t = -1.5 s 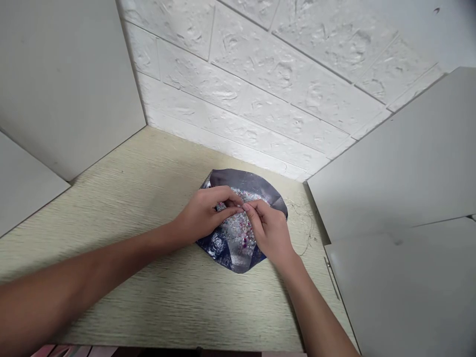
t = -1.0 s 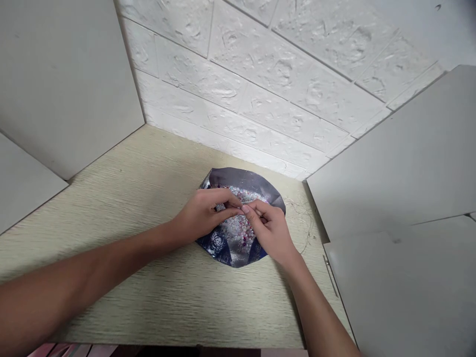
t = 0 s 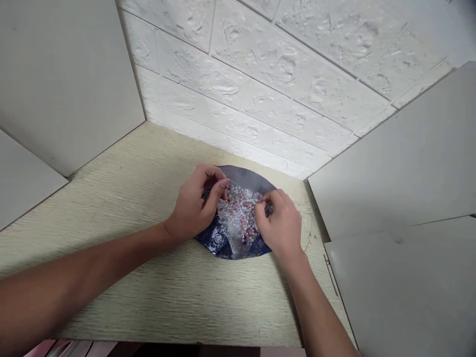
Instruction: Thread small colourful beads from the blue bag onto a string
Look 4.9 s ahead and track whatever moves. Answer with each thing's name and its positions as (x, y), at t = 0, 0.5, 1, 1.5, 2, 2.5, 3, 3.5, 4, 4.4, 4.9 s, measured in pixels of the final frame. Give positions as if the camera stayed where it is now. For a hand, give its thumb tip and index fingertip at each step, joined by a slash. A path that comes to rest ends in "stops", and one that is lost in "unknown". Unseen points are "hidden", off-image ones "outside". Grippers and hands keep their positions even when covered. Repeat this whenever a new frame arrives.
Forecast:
small bead: hidden hidden hidden (243, 201) (244, 197) (246, 197) (246, 199) (246, 203) (243, 204) (239, 199) (230, 188)
left hand: (224, 184)/(224, 182) (238, 200)/(240, 200) (239, 202)/(242, 202) (241, 204)/(245, 202) (239, 200)/(245, 197) (239, 201)/(246, 197) (240, 202)/(246, 199) (240, 204)/(250, 204) (241, 206)/(250, 200) (240, 201)/(240, 208) (225, 190)/(230, 192)
right hand: (264, 205)/(263, 206) (250, 209)/(246, 209) (247, 210)/(242, 202) (253, 206)/(249, 205) (255, 207)/(252, 205) (253, 208)/(249, 205) (253, 208)/(250, 206) (250, 209)/(244, 209) (248, 209)/(246, 212) (257, 204)/(255, 201) (257, 203)/(257, 201)

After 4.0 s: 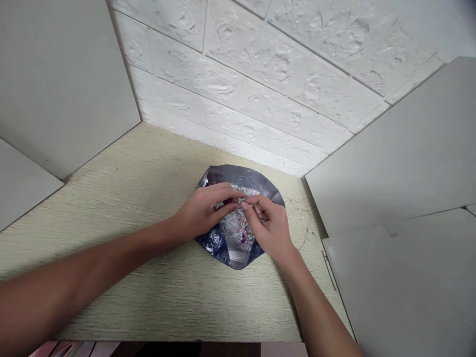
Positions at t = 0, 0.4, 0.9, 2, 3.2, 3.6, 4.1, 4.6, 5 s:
small bead: (239, 202) (235, 198) (225, 186) hidden hidden hidden hidden hidden hidden
left hand: (238, 204)/(247, 198) (236, 200)/(237, 206) (221, 189)/(226, 191) (236, 221)/(235, 210) (235, 193)/(244, 191) (233, 193)/(241, 190) (235, 196)/(244, 192) (238, 198)/(241, 196) (237, 199)/(243, 199)
right hand: (244, 207)/(243, 210) (253, 202)/(252, 199) (254, 201)/(254, 199) (247, 203)/(244, 203) (249, 202)/(247, 203) (234, 221)/(230, 224) (246, 208)/(243, 209) (251, 204)/(248, 201) (249, 205)/(247, 202)

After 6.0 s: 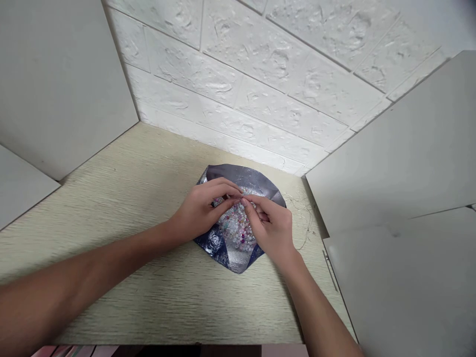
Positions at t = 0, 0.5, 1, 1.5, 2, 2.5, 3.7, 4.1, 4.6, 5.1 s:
small bead: (239, 198) (238, 200) (211, 176) hidden hidden hidden hidden hidden hidden hidden
left hand: (237, 200)/(243, 200) (237, 203)/(244, 199) (213, 181)/(214, 183) (228, 202)/(235, 204) (236, 203)/(238, 203) (234, 203)/(237, 204) (229, 208)/(202, 223) (228, 211)/(208, 228) (233, 213)/(215, 225) (239, 230)/(229, 223)
right hand: (247, 206)/(242, 202) (245, 206)/(243, 203) (255, 198)/(252, 194) (263, 199)/(260, 188) (240, 209)/(235, 196) (250, 201)/(245, 202) (232, 229)/(228, 232) (226, 229)/(219, 232) (246, 203)/(238, 204) (247, 202)/(241, 204)

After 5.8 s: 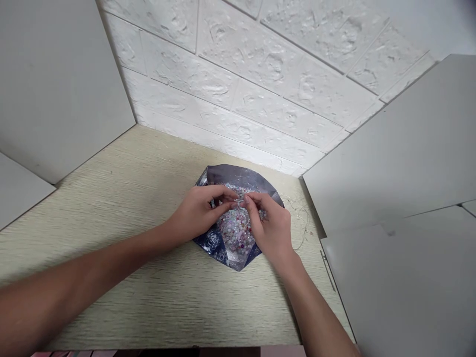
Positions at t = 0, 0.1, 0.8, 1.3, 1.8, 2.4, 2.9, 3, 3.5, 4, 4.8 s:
small bead: (235, 201) (235, 201) (236, 200) (238, 195) (239, 198) (239, 201) (232, 194) (219, 185) hidden hidden hidden
left hand: (236, 203)/(238, 203) (236, 204)/(238, 203) (239, 203)/(238, 197) (235, 197)/(238, 196) (237, 200)/(240, 198) (238, 204)/(239, 202) (230, 194)/(231, 197) (222, 186)/(221, 188) (215, 186)/(221, 186) (230, 200)/(236, 200) (233, 225)/(234, 226)
right hand: (250, 203)/(243, 199) (249, 203)/(243, 198) (248, 205)/(244, 206) (248, 206)/(248, 208) (248, 206)/(247, 208) (245, 206)/(242, 205) (246, 203)/(243, 200) (247, 202)/(245, 198) (262, 199)/(259, 189) (243, 207)/(235, 199) (244, 206)/(236, 205)

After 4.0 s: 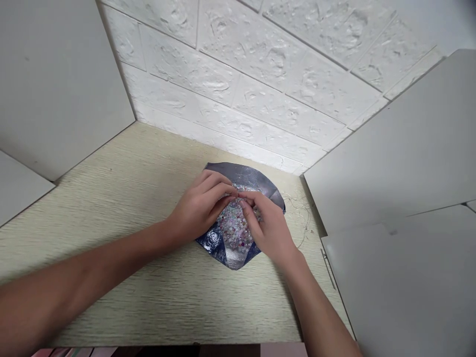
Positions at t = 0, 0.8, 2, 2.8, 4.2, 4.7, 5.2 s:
small bead: hidden hidden (239, 201) (239, 202) (239, 202) (238, 202) (230, 191)
left hand: (230, 198)/(236, 198) (234, 224)/(235, 224) (237, 204)/(240, 202) (236, 204)/(242, 203) (235, 204)/(240, 204) (237, 202)/(240, 204) (231, 191)/(229, 196)
right hand: (244, 205)/(236, 197) (245, 204)/(236, 203) (247, 205)/(242, 202) (247, 206)/(244, 206) (247, 208)/(246, 210) (245, 206)/(241, 205) (248, 201)/(245, 201)

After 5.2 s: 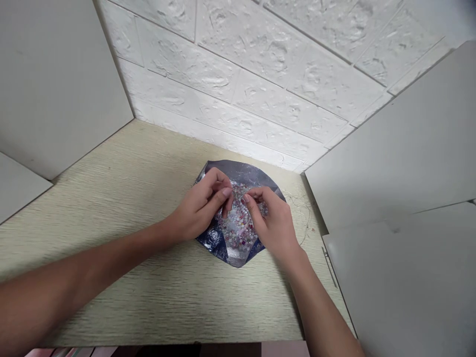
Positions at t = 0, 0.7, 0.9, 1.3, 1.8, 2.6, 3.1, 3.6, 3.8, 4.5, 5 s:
left hand: (231, 190)/(229, 194) (233, 201)/(238, 202) (232, 199)/(237, 200) (232, 199)/(236, 201) (234, 222)/(235, 219) (236, 198)/(240, 197) (237, 196)/(238, 197) (241, 194)/(241, 194) (242, 194)/(243, 195) (240, 198)/(243, 194) (241, 198)/(244, 195)
right hand: (249, 199)/(245, 199) (252, 207)/(248, 177) (241, 206)/(235, 197) (243, 203)/(238, 206) (244, 201)/(244, 207) (248, 203)/(247, 206) (248, 203)/(248, 208) stops

